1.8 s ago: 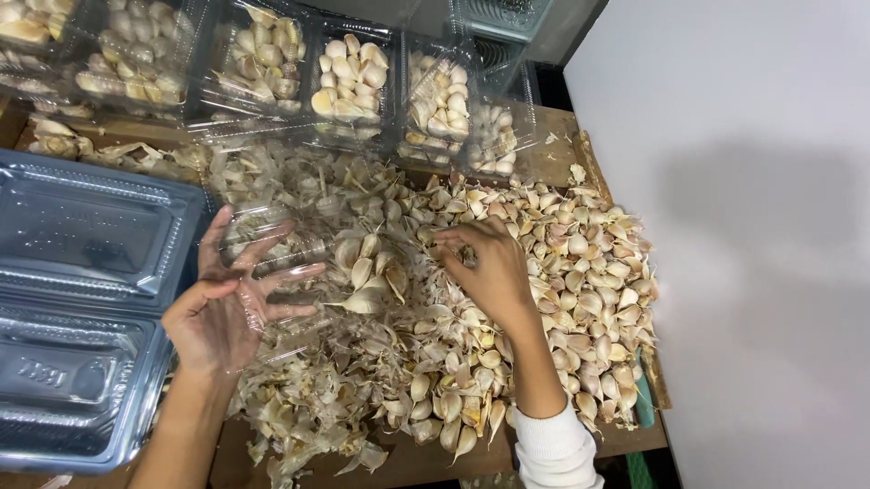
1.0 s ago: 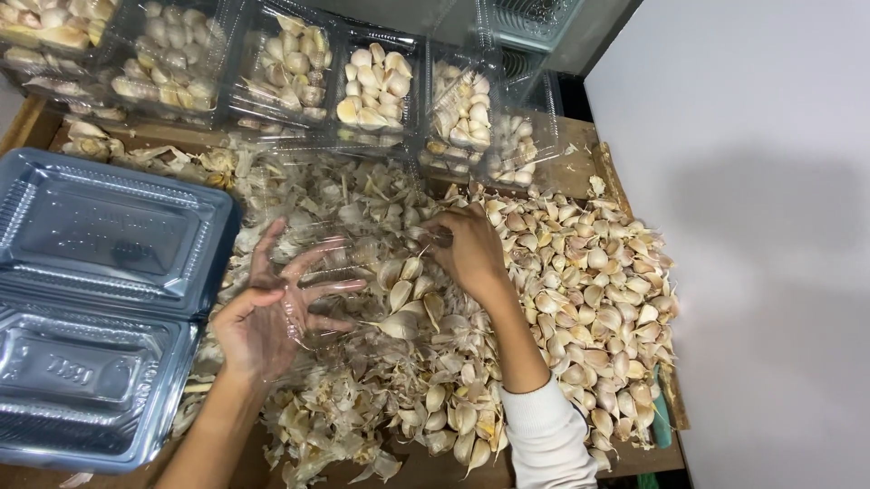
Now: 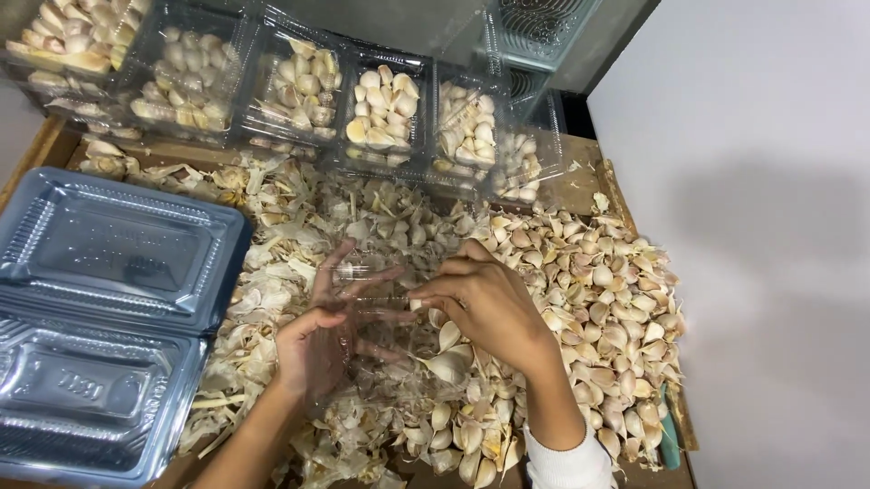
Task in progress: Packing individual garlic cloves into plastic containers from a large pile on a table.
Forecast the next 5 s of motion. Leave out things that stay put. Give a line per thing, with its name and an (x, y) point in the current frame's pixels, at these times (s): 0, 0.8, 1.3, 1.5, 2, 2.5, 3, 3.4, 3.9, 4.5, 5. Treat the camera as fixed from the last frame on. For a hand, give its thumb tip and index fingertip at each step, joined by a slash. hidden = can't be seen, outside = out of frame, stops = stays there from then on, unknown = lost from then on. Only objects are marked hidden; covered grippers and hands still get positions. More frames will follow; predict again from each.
garlic clove: (416, 303) (444, 292) (455, 290) (457, 292) (454, 291) (449, 294) hidden hidden hidden (456, 295) (451, 294)
garlic clove: hidden hidden hidden (568, 258) (569, 254) (477, 290) (425, 348) (421, 361) (429, 353) (436, 347) (432, 346)
right hand: (438, 297)/(413, 287) (462, 292)/(448, 287) (586, 263)/(573, 245) (566, 271)/(566, 254) (573, 257)/(574, 254) (483, 297)/(476, 289) (427, 352)/(415, 343) (428, 347)/(415, 349) (446, 343)/(426, 345) (543, 258)/(547, 247) (542, 268)/(545, 256)

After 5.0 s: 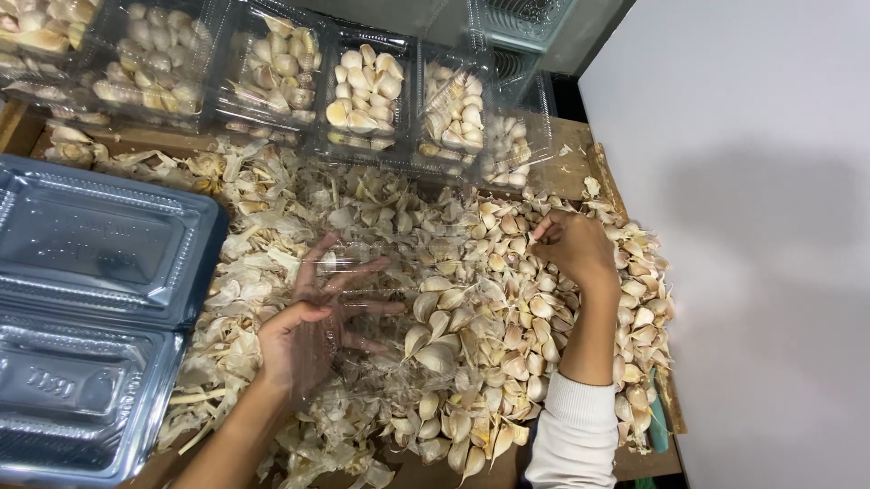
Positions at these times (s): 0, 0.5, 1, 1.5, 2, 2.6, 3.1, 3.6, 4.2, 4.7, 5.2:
garlic clove: (534, 240) (492, 245) (401, 307) (401, 300) (404, 298) (405, 298) (402, 299) hidden hidden hidden hidden
garlic clove: hidden hidden hidden hidden hidden (556, 244) (458, 282) (384, 338) (393, 333) stops
right hand: (531, 255)/(535, 243) (498, 257)/(486, 231) (442, 295)/(405, 306) (463, 306)/(396, 303) (581, 241)/(562, 230) (569, 259)/(559, 246) (449, 291)/(444, 271) (407, 324)/(377, 336) (395, 334)/(396, 331) (396, 329)/(381, 325) (396, 317)/(393, 326)

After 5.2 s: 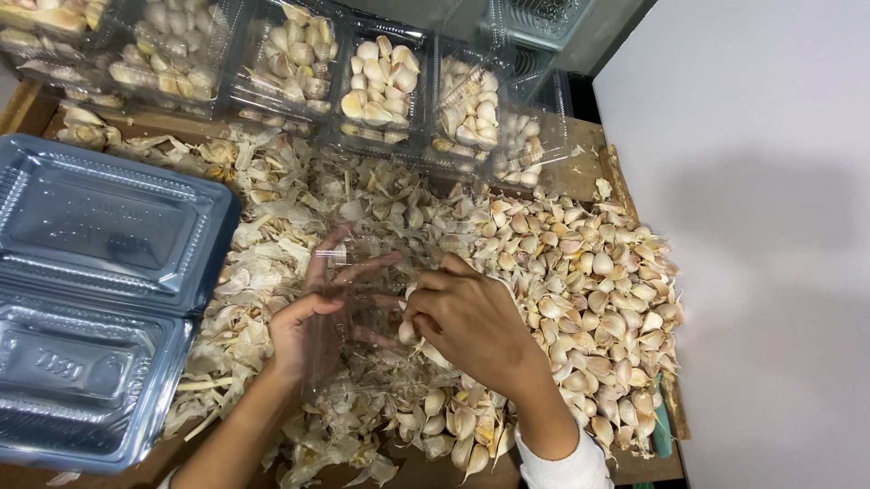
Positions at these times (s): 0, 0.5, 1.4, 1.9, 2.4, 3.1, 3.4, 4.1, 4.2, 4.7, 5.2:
garlic clove: hidden hidden hidden hidden hidden hidden (556, 239) (411, 348) (404, 348) stops
right hand: (409, 313)/(405, 322) (393, 353)/(398, 310) (395, 343)/(396, 317) (408, 331)/(408, 318) (422, 327)/(394, 303) (545, 242)/(551, 244) (553, 251)/(560, 239) (412, 352)/(398, 343) (402, 350)/(401, 342) (428, 345)/(410, 349) (414, 353)/(393, 340)

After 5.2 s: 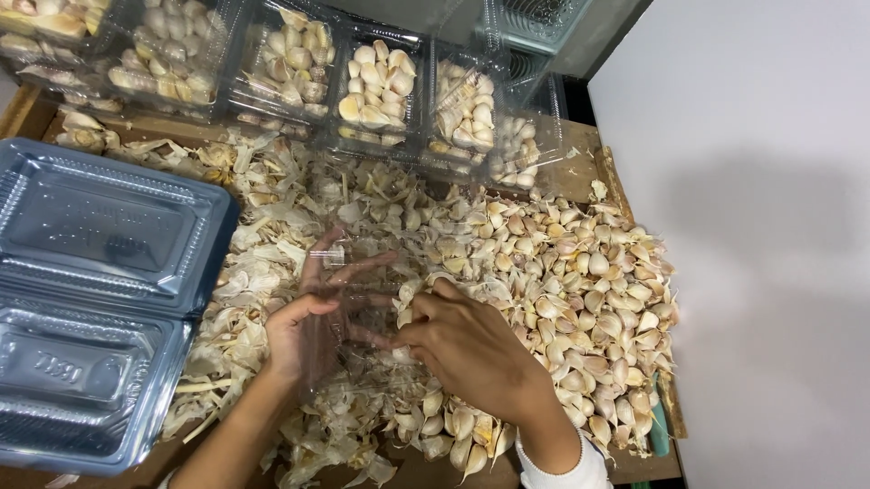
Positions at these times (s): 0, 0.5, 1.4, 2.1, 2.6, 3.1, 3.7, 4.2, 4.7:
plump white garlic clove: hidden hidden hidden (526, 243) (537, 241) (532, 245) (495, 261) (396, 295) (389, 294)
left hand: (338, 299)/(339, 222) (338, 302)/(344, 227) (338, 308)/(342, 225) (339, 304)/(344, 228) (340, 305)/(344, 229) (335, 308)/(343, 228) (341, 332)/(356, 231) (335, 323)/(346, 234) (338, 307)/(344, 229)
right hand: (411, 353)/(390, 340) (418, 346)/(406, 324) (530, 257)/(530, 249) (514, 257)/(522, 237) (533, 257)/(530, 239) (527, 266)/(519, 232) (488, 285)/(483, 248) (389, 317)/(395, 287) (384, 307)/(382, 276)

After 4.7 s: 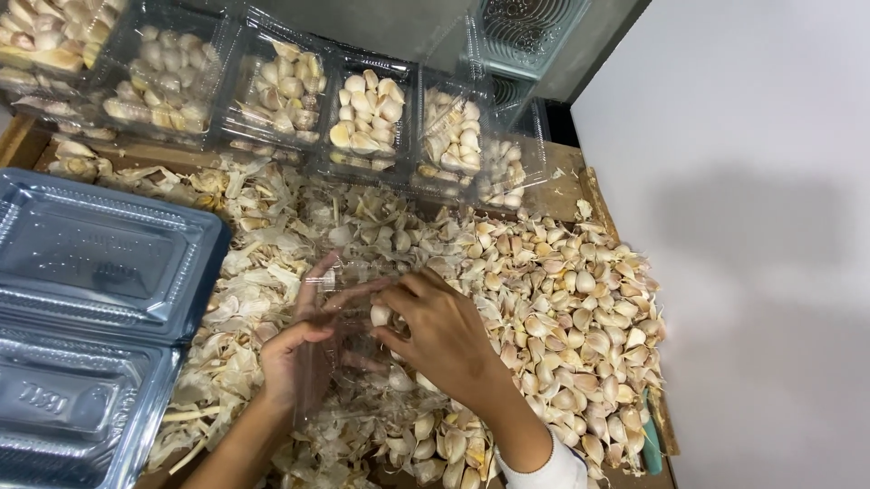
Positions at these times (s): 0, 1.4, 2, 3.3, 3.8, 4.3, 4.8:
garlic clove: hidden (510, 251) (409, 331) (373, 378) stops
right hand: (375, 327)/(374, 296) (507, 272)/(503, 248) (418, 349)/(399, 332) (382, 390)/(354, 378) (377, 389)/(360, 368) (373, 380)/(373, 373) (372, 388)/(367, 372)

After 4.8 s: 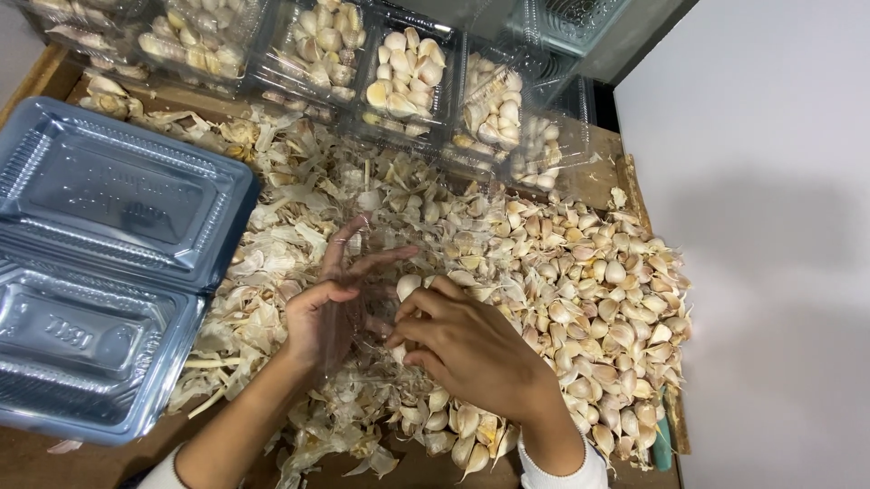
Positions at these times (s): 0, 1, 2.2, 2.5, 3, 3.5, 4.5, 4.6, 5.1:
garlic clove: hidden hidden hidden hidden (502, 228) (543, 214) (383, 329) (382, 334) (394, 328)
right hand: (400, 361)/(395, 344) (417, 352)/(389, 346) (582, 246)/(567, 237) (521, 241)/(510, 214) (500, 239)/(500, 220) (541, 220)/(542, 204) (392, 331)/(373, 316) (390, 333)/(363, 316) (440, 306)/(375, 312)

